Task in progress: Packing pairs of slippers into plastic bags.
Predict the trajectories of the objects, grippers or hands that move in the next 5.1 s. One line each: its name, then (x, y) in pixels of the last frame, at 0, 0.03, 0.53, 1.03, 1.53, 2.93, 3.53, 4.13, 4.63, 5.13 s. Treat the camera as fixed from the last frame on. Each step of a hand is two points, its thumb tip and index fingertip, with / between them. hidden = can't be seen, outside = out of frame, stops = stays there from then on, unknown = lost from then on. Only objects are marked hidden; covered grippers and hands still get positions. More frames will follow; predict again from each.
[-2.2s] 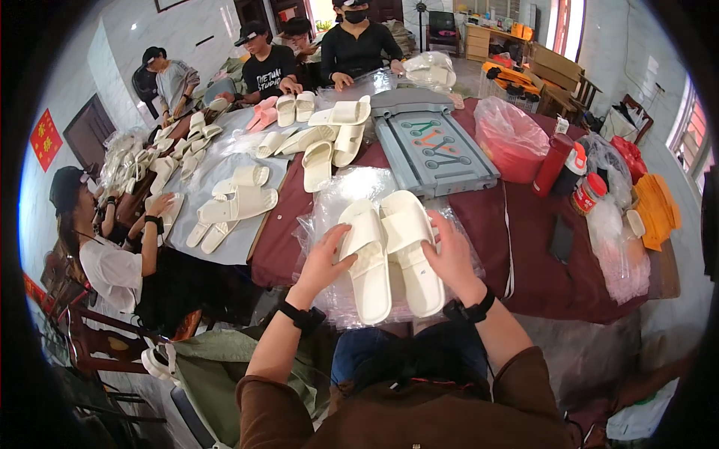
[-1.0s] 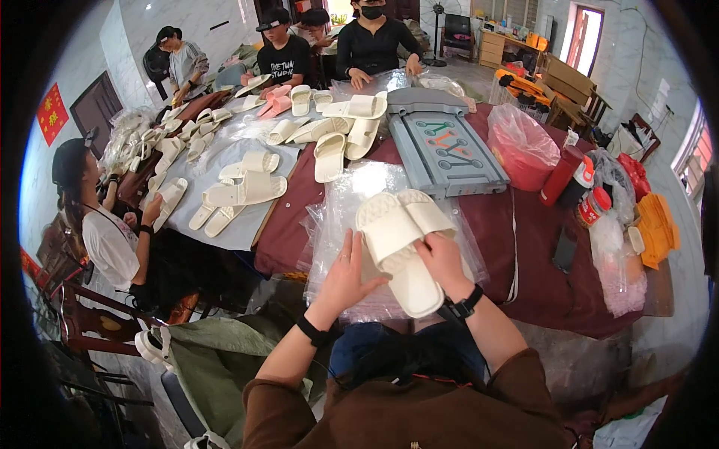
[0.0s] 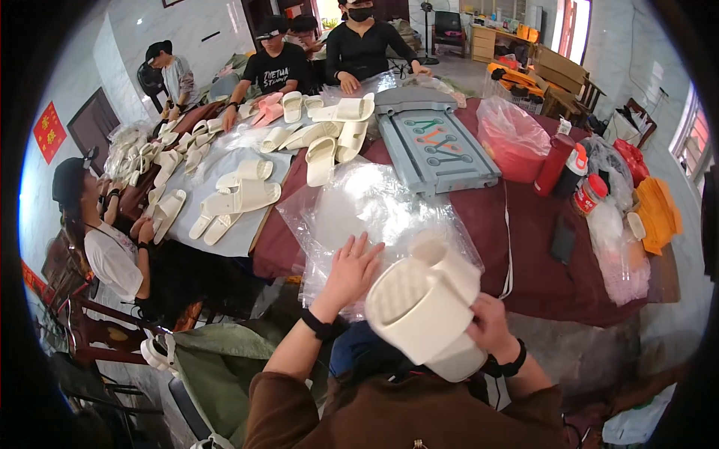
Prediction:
pair of cream slippers: (429, 309) (424, 312) (435, 298) (433, 297) (386, 244) (366, 237) (363, 227) (366, 236) stops
clear plastic bag: (371, 224) (373, 223) (375, 223) (378, 226) (375, 233) (375, 251) (373, 242) stops
left hand: (375, 266)/(380, 248) (378, 261)/(383, 243) (375, 253)/(383, 242) (397, 284)/(410, 256) (423, 293)/(442, 266) (324, 292)/(320, 281) (305, 273)/(309, 272) (321, 289)/(320, 294) (324, 289)/(311, 279) (346, 269)/(342, 256)
right hand: (460, 312)/(458, 295) (452, 318)/(450, 300) (444, 314)/(450, 305) (437, 295)/(443, 287) (395, 258)/(399, 245) (441, 270)/(442, 262) (448, 238)/(441, 240) (434, 268)/(443, 269) (405, 282)/(408, 262) (406, 283)/(409, 266)

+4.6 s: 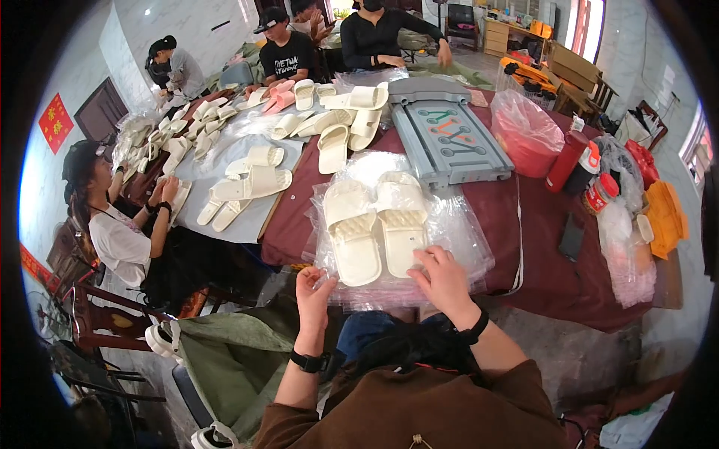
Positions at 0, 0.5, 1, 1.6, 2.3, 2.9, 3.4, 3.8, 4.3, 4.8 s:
pair of cream slippers: (376, 227) (378, 225) (366, 239) (262, 241) (237, 362) hidden hidden hidden hidden hidden
clear plastic bag: (380, 230) (381, 228) (372, 241) (267, 244) (238, 363) hidden hidden hidden hidden hidden
pair of cream slippers: (347, 138) (347, 138) (347, 138) (347, 138) (347, 138) (347, 138) (347, 138) (347, 138) (338, 126) (358, 121)
left hand: (333, 279)/(320, 269) (356, 259)/(352, 246) (363, 274)/(367, 260) (249, 290)/(248, 268) (234, 370)/(233, 371) (272, 330)/(260, 333) (319, 173)/(310, 179) (321, 165)/(319, 170) (301, 122)/(299, 122) (290, 139)/(290, 133)
right hand: (415, 273)/(418, 253) (416, 275)/(419, 257) (406, 282)/(406, 263) (423, 268)/(422, 252) stops

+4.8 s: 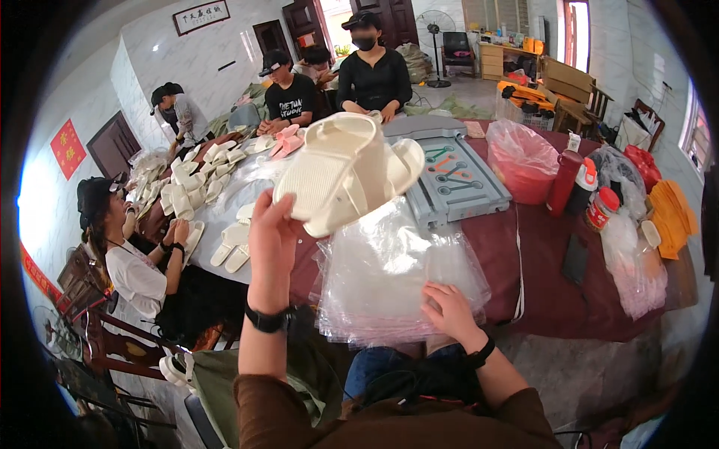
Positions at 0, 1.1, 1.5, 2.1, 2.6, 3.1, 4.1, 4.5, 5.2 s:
pair of cream slippers: (346, 174) (382, 278) (392, 270) (394, 267) (421, 276) (440, 280) (450, 316) (419, 329) (436, 334)
clear plastic bag: (395, 269) (395, 269) (395, 269) (395, 269) (395, 269) (378, 267) (380, 265) (390, 260) (392, 266)
left hand: (286, 194)/(286, 188) (361, 322)/(351, 303) (371, 318)/(363, 300) (384, 321)/(365, 307) (377, 314)/(368, 286) (392, 324)/(385, 297) (389, 334)/(368, 295) (401, 293)/(400, 259) (383, 281)/(392, 269)
right hand: (424, 308)/(426, 289) (409, 305)/(431, 273) (431, 294)/(443, 264) (384, 272)/(401, 265) (426, 272)/(437, 283) (442, 278)/(455, 290) (467, 322)/(466, 308) (444, 343)/(439, 325) (448, 336)/(448, 329)

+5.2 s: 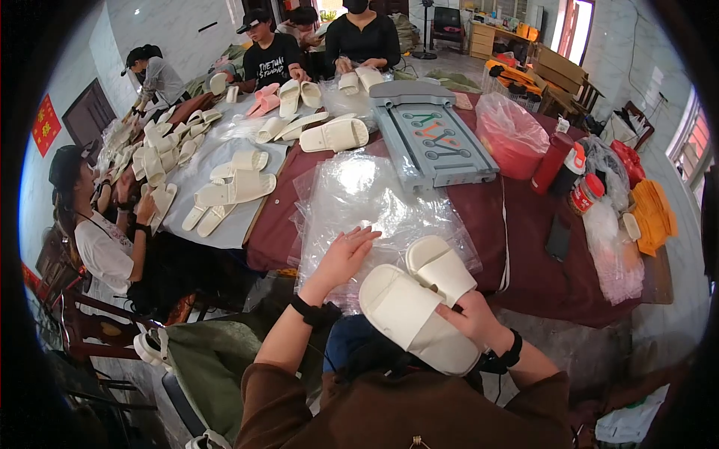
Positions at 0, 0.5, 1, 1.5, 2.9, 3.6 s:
pair of cream slippers: (425, 303) (426, 292) (427, 284) (416, 280) (411, 271) (395, 252)
left hand: (369, 246)/(378, 233) (379, 263)/(386, 241) (384, 267)/(394, 251) (404, 265)/(417, 255) (398, 273)/(418, 259) (420, 285)/(435, 278)
right hand: (438, 306)/(437, 298) (431, 294)/(446, 302) (428, 281)/(443, 292) (419, 280)/(436, 291) (413, 277)/(427, 285) (405, 269)/(411, 267)

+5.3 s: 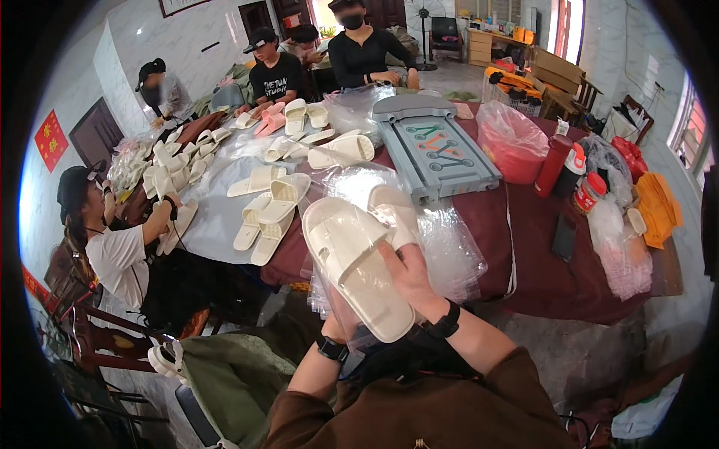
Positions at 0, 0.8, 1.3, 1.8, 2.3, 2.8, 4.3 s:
pair of cream slippers: (362, 256) (378, 238) (370, 236) (369, 237) (368, 236) (371, 244) (371, 244)
clear plastic bag: (365, 258) (378, 255) (373, 255) (374, 256) (375, 252) (376, 258) (382, 253)
left hand: (351, 275)/(358, 253) (368, 306)/(357, 287) (358, 300)/(361, 287) (348, 298)/(359, 289) (344, 303)/(351, 294) (323, 306)/(319, 290) (333, 299)/(331, 309)
right hand: (381, 243)/(388, 255) (374, 230)/(388, 243) (376, 254)/(381, 227) (382, 289)/(387, 251) (395, 288)/(400, 252) (440, 298)/(437, 284) (445, 267)/(447, 261)

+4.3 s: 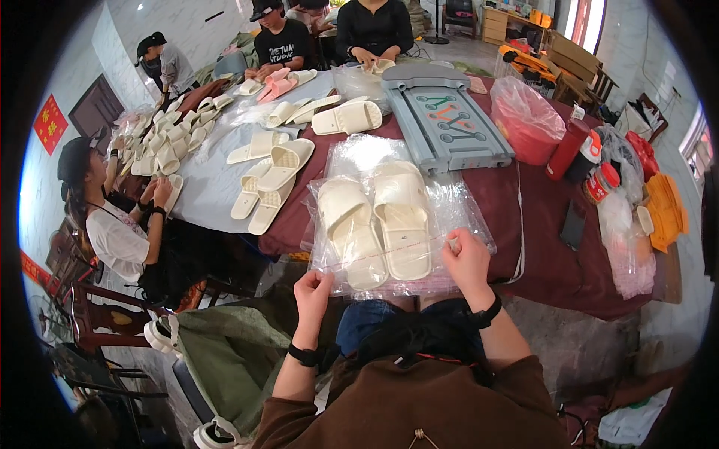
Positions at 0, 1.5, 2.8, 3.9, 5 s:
pair of cream slippers: (375, 224) (382, 223) (375, 207) (255, 352) hidden
clear plastic bag: (382, 227) (380, 222) (375, 210) (257, 352) hidden
left hand: (330, 273)/(327, 285) (361, 260)/(357, 247) (362, 271)/(363, 252) (252, 361)/(247, 364) (265, 179)/(264, 186)
right hand: (449, 245)/(451, 238) (411, 254)/(428, 229) (397, 258)/(414, 230) (413, 274)/(415, 246) (408, 277)/(411, 251)

